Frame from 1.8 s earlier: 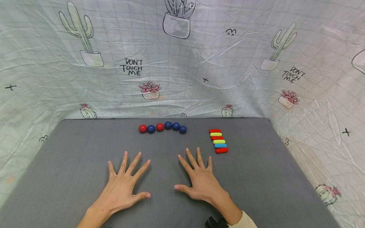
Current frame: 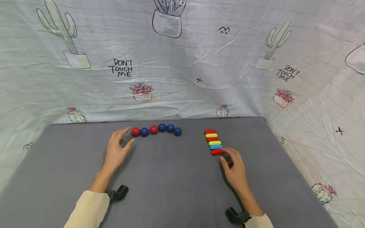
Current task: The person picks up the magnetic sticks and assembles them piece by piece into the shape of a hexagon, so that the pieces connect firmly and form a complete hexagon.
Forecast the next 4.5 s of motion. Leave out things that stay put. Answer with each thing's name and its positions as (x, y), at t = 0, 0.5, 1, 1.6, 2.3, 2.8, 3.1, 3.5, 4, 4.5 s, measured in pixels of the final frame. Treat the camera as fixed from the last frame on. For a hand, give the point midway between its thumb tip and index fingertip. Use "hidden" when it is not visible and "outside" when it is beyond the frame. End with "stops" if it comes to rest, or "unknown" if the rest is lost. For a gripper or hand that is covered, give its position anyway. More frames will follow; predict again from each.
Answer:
red magnetic ball: (136, 132) (136, 132) (137, 133) (134, 136) (139, 148) (146, 164) (151, 169) (154, 172) (156, 175) (157, 176)
red magnetic stick: (217, 152) (217, 152) (217, 152) (215, 152) (217, 157) (212, 157) (196, 161) (181, 166) (172, 172) (170, 176)
left hand: (129, 135) (137, 134) (137, 135) (135, 135) (140, 146) (149, 163) (153, 168) (155, 172) (158, 175) (159, 177)
right hand: (220, 155) (215, 156) (214, 157) (214, 157) (215, 158) (211, 159) (196, 163) (181, 167) (172, 172) (170, 175)

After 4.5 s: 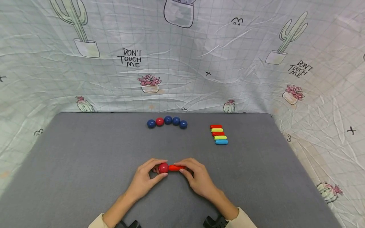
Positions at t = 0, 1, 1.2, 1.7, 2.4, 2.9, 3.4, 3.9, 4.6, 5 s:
red magnetic ball: (164, 168) (159, 173) (155, 175) stops
red magnetic stick: (176, 168) (169, 166) (166, 167) (164, 165) (162, 164) (162, 164) (162, 164) (162, 165) stops
dark blue magnetic ball: (183, 125) (183, 125) (183, 125) (183, 125) (183, 125) (183, 126) (183, 135) (185, 143) (182, 156) (177, 161)
right hand: (176, 168) (170, 163) (166, 164) (180, 143) (182, 128) (179, 126) (179, 134) (181, 143) (179, 158) (174, 163)

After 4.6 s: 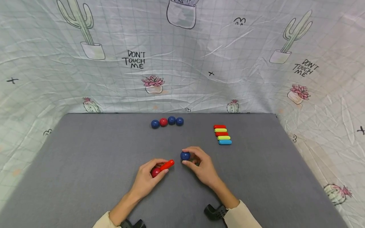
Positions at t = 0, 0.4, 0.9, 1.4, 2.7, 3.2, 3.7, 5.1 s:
red magnetic ball: (156, 172) (156, 172) (157, 173) (157, 174) (155, 188) (153, 190) (153, 192) (154, 193)
red magnetic stick: (167, 165) (168, 166) (168, 167) (168, 168) (161, 179) (159, 180) stops
dark blue magnetic ball: (185, 156) (180, 160) (179, 162) (178, 163) (170, 164) (166, 163) stops
right hand: (182, 158) (177, 162) (175, 164) (175, 165) (171, 167) (169, 169) (178, 159) (225, 142)

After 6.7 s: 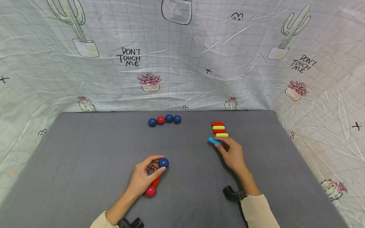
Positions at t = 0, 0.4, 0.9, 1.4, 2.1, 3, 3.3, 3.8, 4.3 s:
red magnetic ball: (151, 191) (151, 191) (150, 192) (151, 191) (152, 194) (152, 199) stops
dark blue magnetic ball: (164, 163) (164, 163) (164, 164) (164, 164) (164, 165) (152, 169) stops
light blue magnetic stick: (215, 142) (202, 146) (189, 153) (181, 162) (178, 165) (165, 161) stops
right hand: (214, 143) (201, 147) (188, 155) (179, 163) (176, 166) (164, 161) (163, 161) (168, 151) (178, 130)

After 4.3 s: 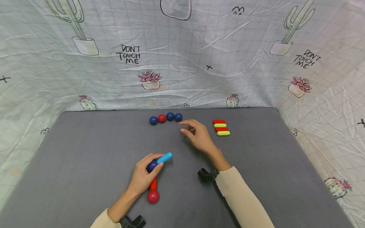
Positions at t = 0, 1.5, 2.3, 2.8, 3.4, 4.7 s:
red magnetic ball: (153, 197) (151, 197) (151, 197) (151, 197) (152, 197) (164, 202)
dark blue magnetic ball: (179, 117) (179, 126) (185, 134) (182, 146) (178, 152) (174, 151)
right hand: (179, 128) (174, 126) (181, 135) (180, 147) (174, 154) (171, 152)

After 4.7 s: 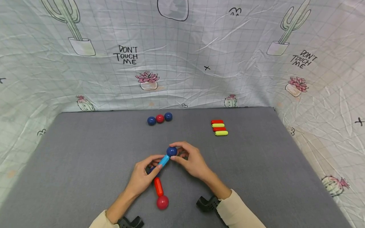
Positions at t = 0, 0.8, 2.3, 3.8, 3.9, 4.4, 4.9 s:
red magnetic ball: (163, 203) (165, 207) stops
red magnetic stick: (159, 187) (158, 193) stops
dark blue magnetic ball: (151, 170) (153, 181) (151, 185) stops
light blue magnetic stick: (164, 161) (158, 168) (156, 172) stops
dark blue magnetic ball: (172, 151) (163, 155) (160, 157) stops
yellow magnetic stick: (221, 133) (221, 133) (221, 133) (216, 135) (214, 135) (199, 139) (186, 146)
right hand: (170, 153) (165, 155) (222, 134) (217, 136) (215, 136) (201, 140) (186, 146)

